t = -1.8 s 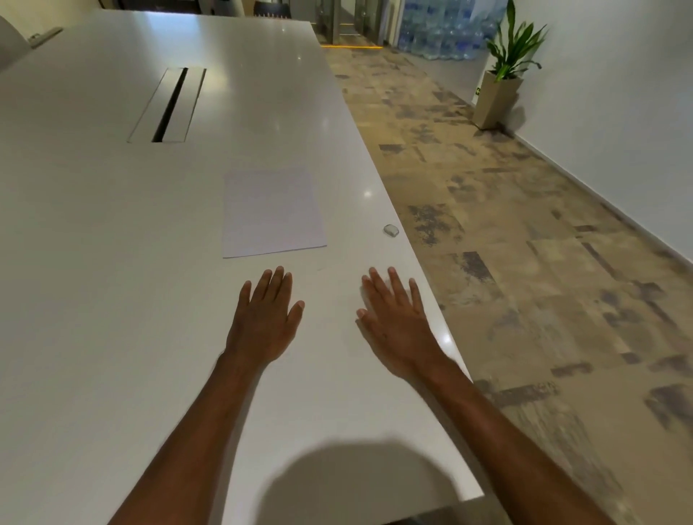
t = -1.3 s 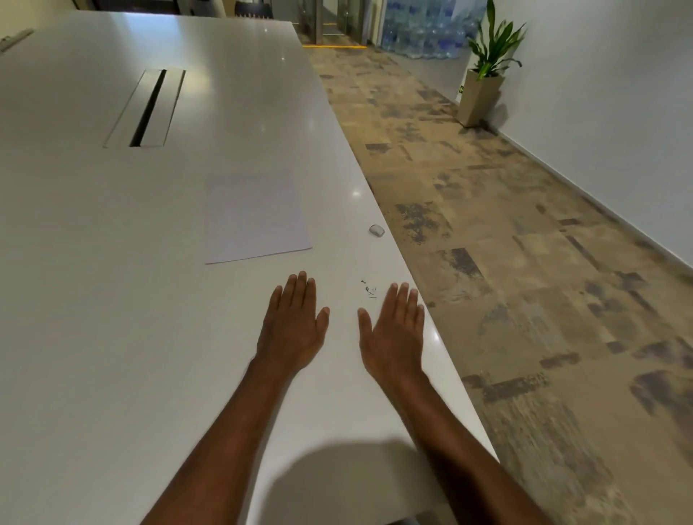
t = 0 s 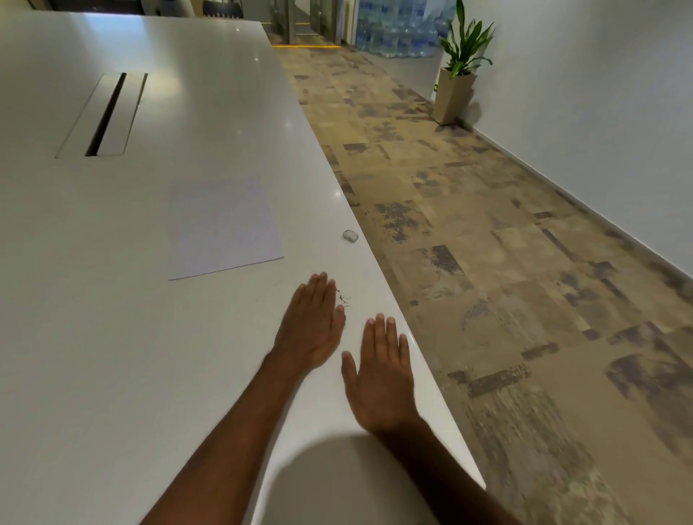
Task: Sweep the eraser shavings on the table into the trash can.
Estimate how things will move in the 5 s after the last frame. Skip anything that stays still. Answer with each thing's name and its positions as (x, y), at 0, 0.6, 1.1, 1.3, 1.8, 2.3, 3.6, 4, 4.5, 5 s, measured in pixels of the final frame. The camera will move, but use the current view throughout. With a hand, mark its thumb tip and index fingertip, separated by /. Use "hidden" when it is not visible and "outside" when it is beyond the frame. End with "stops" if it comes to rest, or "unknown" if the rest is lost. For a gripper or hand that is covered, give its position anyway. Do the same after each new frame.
green plastic trash can: hidden hidden (405, 375) (405, 375) (405, 375) (405, 375) (400, 376) (407, 365) (435, 333) (448, 308)
left hand: (339, 305)/(330, 279) (325, 305)/(312, 280) (323, 299)/(310, 275) (336, 283)/(323, 263) (447, 253)/(431, 237) (427, 331)/(415, 325) (379, 383)/(386, 379) (385, 374)/(389, 370) (407, 337)/(410, 335) (411, 312)/(413, 314)
right hand: (349, 351)/(374, 327) (337, 372)/(352, 347) (347, 360)/(370, 329) (373, 287)/(383, 266) (460, 278)/(459, 264) (454, 338)/(452, 333) (422, 390)/(418, 385) (430, 378)/(426, 371) (463, 347)/(460, 344) (480, 317)/(483, 319)

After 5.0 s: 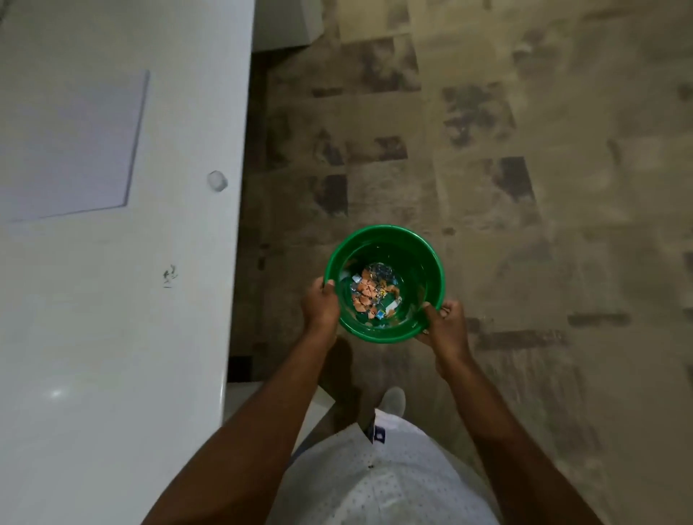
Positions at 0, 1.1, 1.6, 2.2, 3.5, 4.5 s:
green plastic trash can: (384, 284) (306, 280) (302, 280) (308, 283) (310, 275) (323, 270)
left hand: (327, 282)/(335, 282) (166, 274)/(139, 238) (204, 272)/(177, 234) (254, 276)/(232, 228) (279, 293)/(259, 248) (273, 283)/(261, 237)
right hand: (427, 305)/(434, 306) (346, 305)/(349, 304) (342, 310)/(345, 307) (345, 309)/(352, 305) (348, 303)/(355, 298) (360, 299)/(370, 289)

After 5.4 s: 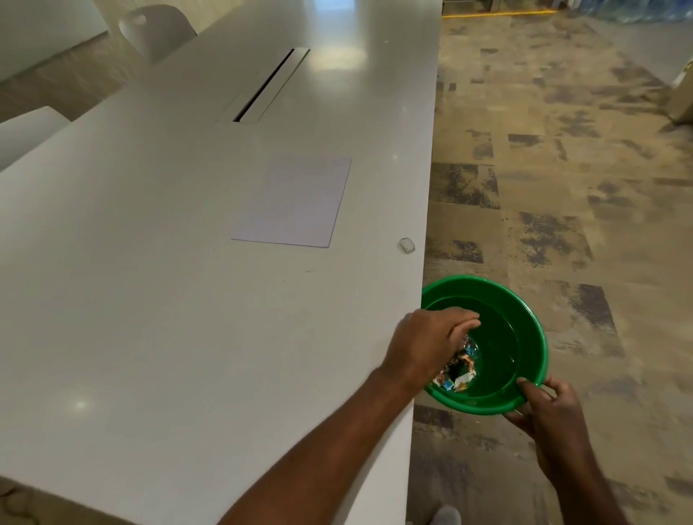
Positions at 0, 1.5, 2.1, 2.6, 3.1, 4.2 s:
green plastic trash can: (483, 344) (486, 370) (529, 373) (513, 384) (473, 416) (463, 412)
left hand: (471, 321)/(472, 313) (469, 353)/(445, 312) (485, 341)/(473, 327) (480, 375)/(486, 378) (443, 404)/(445, 398) (438, 401)/(432, 393)
right hand: (525, 381)/(533, 372) (533, 409)/(540, 403) (593, 410)/(597, 411) (549, 406)/(554, 413) (501, 437)/(504, 431) (489, 432)/(496, 425)

